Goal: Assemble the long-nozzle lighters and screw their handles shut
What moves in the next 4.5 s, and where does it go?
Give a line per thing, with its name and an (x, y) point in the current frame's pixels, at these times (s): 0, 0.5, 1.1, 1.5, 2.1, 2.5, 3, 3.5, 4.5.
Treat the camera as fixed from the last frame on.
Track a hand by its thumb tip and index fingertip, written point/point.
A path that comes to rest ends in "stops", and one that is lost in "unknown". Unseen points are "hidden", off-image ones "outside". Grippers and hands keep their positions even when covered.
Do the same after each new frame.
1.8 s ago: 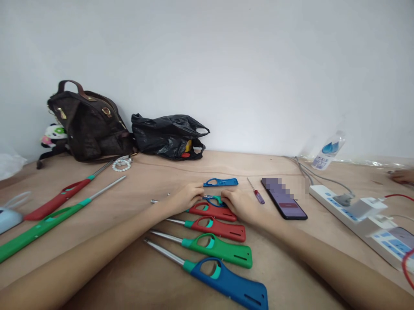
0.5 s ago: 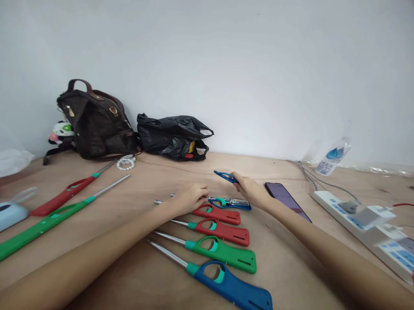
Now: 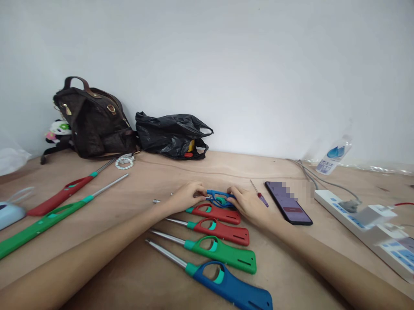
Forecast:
blue lighter handle cover: (221, 195) (220, 196) (219, 196) (219, 199) (219, 200) (219, 200) (222, 201) (226, 196) (226, 188)
blue long-nozzle lighter: (213, 201) (213, 202) (213, 202) (213, 201) (213, 201) (213, 201) (215, 200) (217, 195) (221, 186)
left hand: (206, 197)/(208, 199) (206, 198)/(205, 198) (206, 198)/(206, 197) (205, 199)/(207, 197) (205, 200)/(207, 197) (206, 199)/(207, 198) (207, 199)/(205, 201) (211, 192)/(210, 193) (219, 185)/(219, 185)
right hand: (228, 198)/(227, 196) (225, 204)/(226, 198) (226, 205)/(224, 198) (226, 206)/(221, 198) (226, 206)/(222, 199) (225, 206)/(222, 200) (226, 207)/(223, 202) (228, 205)/(230, 200) (224, 198)/(225, 194)

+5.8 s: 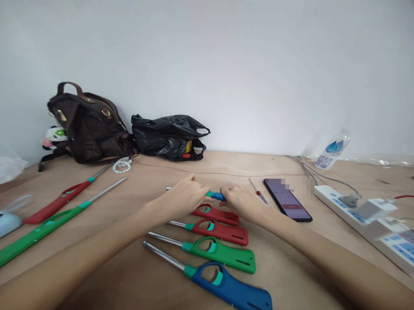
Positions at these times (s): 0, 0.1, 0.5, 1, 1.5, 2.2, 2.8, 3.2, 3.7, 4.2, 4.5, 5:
blue long-nozzle lighter: (213, 195) (213, 195) (213, 196) (215, 197) (213, 198) (205, 190) (212, 200) stops
small red-handled screwdriver: (259, 193) (259, 193) (259, 193) (259, 193) (259, 193) (259, 193) (259, 193) (259, 193) (259, 193) (259, 193) (257, 189) (255, 184)
left hand: (212, 199)/(202, 199) (212, 199)/(202, 200) (207, 196)/(210, 197) (208, 195)/(211, 202) (210, 200)/(213, 203) (199, 190)/(201, 189) (221, 204)/(226, 206) stops
right hand: (222, 202)/(225, 200) (222, 203)/(225, 201) (222, 204)/(226, 204) (221, 205)/(224, 206) (232, 201)/(225, 204) (237, 198)/(238, 198) (261, 206)/(258, 214) (269, 217)/(267, 224) (232, 196)/(234, 199) (231, 200)/(233, 201) (234, 195)/(235, 194) (261, 183)/(264, 186)

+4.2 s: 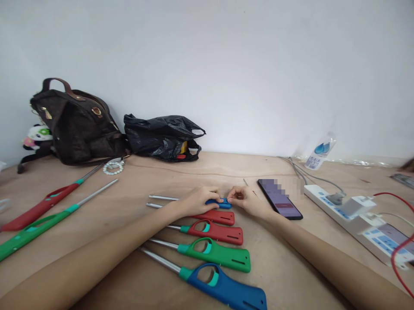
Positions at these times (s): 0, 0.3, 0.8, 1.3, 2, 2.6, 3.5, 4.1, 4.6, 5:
small red-handled screwdriver: (253, 192) (251, 189) (249, 184) (236, 176) (233, 179) (233, 179) (234, 183) (236, 184) (237, 184) (231, 182)
right hand: (227, 200)/(229, 202) (229, 195)/(231, 195) (255, 184)/(258, 186) (235, 168)/(237, 167) (231, 174)/(233, 173) (232, 173)/(232, 172) (230, 176)/(233, 179) (236, 182)/(237, 183) (234, 181)/(239, 182) (230, 178)/(229, 179)

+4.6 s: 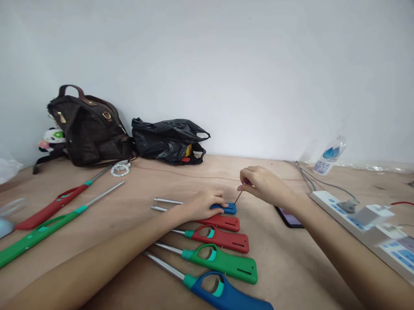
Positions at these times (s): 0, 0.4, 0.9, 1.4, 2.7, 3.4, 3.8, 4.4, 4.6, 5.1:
right hand: (239, 185)/(245, 186) (235, 182)/(234, 183) (233, 184)/(241, 184) (238, 186)/(239, 185) (237, 188)/(235, 187) (237, 186)/(240, 185) (237, 189)/(238, 188) (240, 187)/(246, 188) (238, 190)/(237, 189) (243, 192)/(229, 187)

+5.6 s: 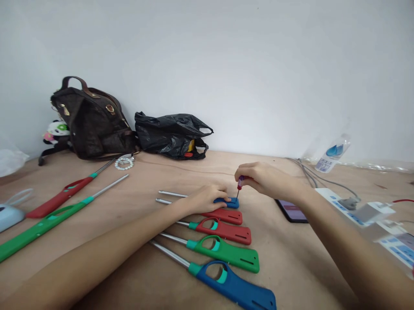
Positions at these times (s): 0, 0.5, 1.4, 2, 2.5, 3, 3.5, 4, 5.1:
blue long-nozzle lighter: (216, 201) (216, 200) (215, 200) (203, 197) stops
red long-nozzle lighter: (206, 226) (206, 226) (206, 226) (206, 226) (206, 226) (206, 226) (214, 231) stops
small red-handled screwdriver: (239, 186) (243, 184) (252, 177) (251, 200) (246, 198) (248, 198) (265, 212) (261, 216) (259, 216)
right hand: (243, 179)/(240, 188) (242, 174)/(248, 182) (253, 172)/(253, 174) (251, 194)/(250, 198) (246, 194)/(243, 195) (246, 191)/(249, 195) (261, 209)/(263, 212) (259, 211)/(259, 219) (254, 211)/(266, 218)

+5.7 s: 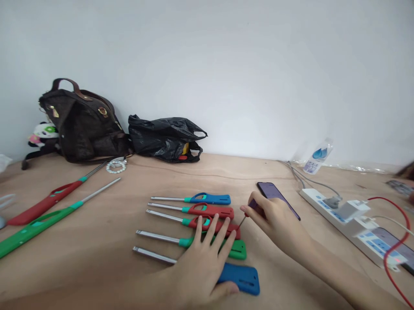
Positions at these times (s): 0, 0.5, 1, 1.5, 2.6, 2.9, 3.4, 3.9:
blue long-nozzle lighter: (197, 199) (195, 189) (195, 189) (195, 189) (195, 189) (195, 189) (195, 189) hidden
red long-nozzle lighter: (197, 209) (196, 197) (197, 197) (197, 197) (197, 197) (197, 197) (197, 197) hidden
red long-nozzle lighter: (199, 223) (197, 207) (197, 207) (197, 207) (197, 207) (197, 207) (197, 207) hidden
green long-nozzle lighter: (196, 244) (195, 223) (195, 223) (195, 223) (195, 223) (195, 223) (195, 223) hidden
blue long-nozzle lighter: (197, 268) (197, 241) (197, 241) (197, 241) (197, 241) (197, 241) (197, 241) hidden
small red-handled screwdriver: (247, 214) (247, 204) (247, 207) (243, 209) (257, 229) (254, 231) (255, 223) (242, 200)
left hand: (241, 296)/(240, 238) (232, 254)/(232, 216) (232, 254)/(232, 215) unknown
right hand: (243, 205)/(252, 213) (245, 196)/(250, 205) (244, 205)/(247, 210) (241, 204)/(246, 209) (260, 225)/(261, 235) (247, 226)/(262, 238) (248, 215)/(261, 224) (235, 199)/(243, 198)

